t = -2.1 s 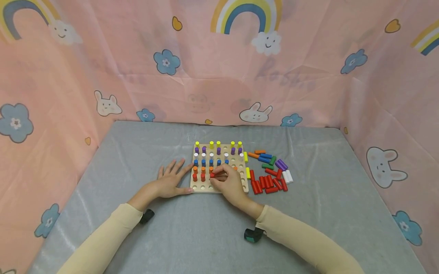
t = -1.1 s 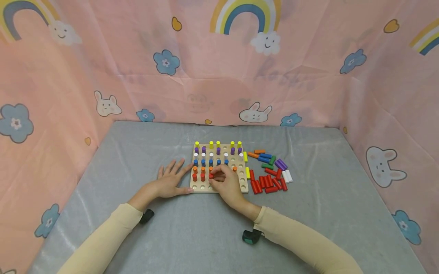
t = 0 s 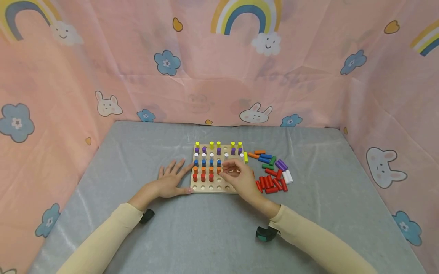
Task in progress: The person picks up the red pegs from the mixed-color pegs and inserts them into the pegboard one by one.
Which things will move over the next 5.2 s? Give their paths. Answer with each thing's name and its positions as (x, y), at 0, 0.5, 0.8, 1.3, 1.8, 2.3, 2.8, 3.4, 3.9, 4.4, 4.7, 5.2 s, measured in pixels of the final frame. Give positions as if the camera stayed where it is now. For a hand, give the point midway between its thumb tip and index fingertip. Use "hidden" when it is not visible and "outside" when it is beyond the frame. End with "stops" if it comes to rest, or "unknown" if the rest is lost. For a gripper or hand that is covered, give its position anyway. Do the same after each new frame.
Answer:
red wooden peg: hidden hidden hidden hidden (253, 175) (253, 174) (253, 173) (253, 173) (254, 168) (247, 167) (243, 169) (238, 168)
right hand: (228, 169) (243, 164) (252, 165) (257, 168) (256, 170) (256, 172) (257, 173) (258, 173) (257, 169) (251, 168) (247, 169) (243, 169)

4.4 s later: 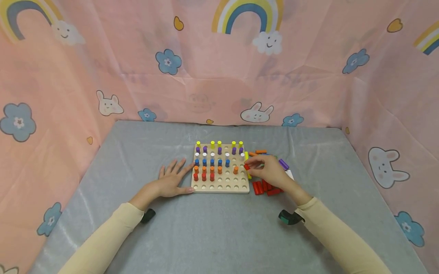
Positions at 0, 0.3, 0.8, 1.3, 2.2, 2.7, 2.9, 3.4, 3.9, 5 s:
red wooden peg: (248, 167) (244, 168) (239, 168) (234, 169) (225, 171) (222, 173) (221, 173) stops
right hand: (252, 168) (248, 169) (244, 168) (238, 170) (229, 172) (226, 173) stops

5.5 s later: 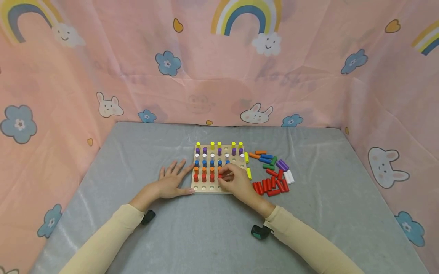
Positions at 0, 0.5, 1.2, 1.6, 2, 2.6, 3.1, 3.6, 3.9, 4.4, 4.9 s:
red wooden peg: (272, 173) (272, 173) (272, 173) (272, 173) (272, 173) (269, 172) (268, 173) (269, 174) (268, 174) (268, 173) (261, 170)
right hand: (225, 176) (232, 168) (253, 167) (267, 169) (272, 170) (273, 172) (272, 173) (272, 174) (272, 175) (272, 173) (265, 170)

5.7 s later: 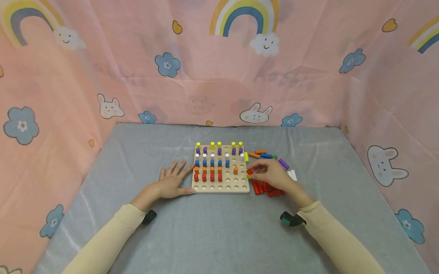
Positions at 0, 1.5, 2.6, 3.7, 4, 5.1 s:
red wooden peg: (250, 172) (235, 174) (231, 175) (229, 176) stops
right hand: (254, 173) (239, 175) (235, 176) (233, 177) (233, 177) (246, 169)

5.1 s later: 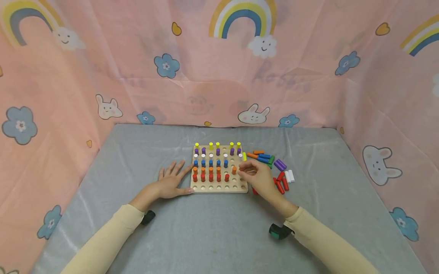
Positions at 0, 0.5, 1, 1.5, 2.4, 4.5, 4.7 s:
red wooden peg: (259, 187) (259, 187) (259, 187) (256, 186) (254, 185) (251, 180) (249, 178)
right hand: (245, 169) (255, 174) (261, 179) (259, 182) (260, 184) (256, 181) (254, 179)

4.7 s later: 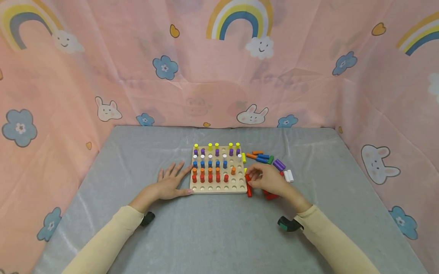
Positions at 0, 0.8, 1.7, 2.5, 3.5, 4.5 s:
red wooden peg: (248, 178) (243, 174) (238, 174) (236, 174) (234, 176) (234, 178)
right hand: (253, 179) (247, 176) (242, 174) (241, 174) (239, 176) (252, 172)

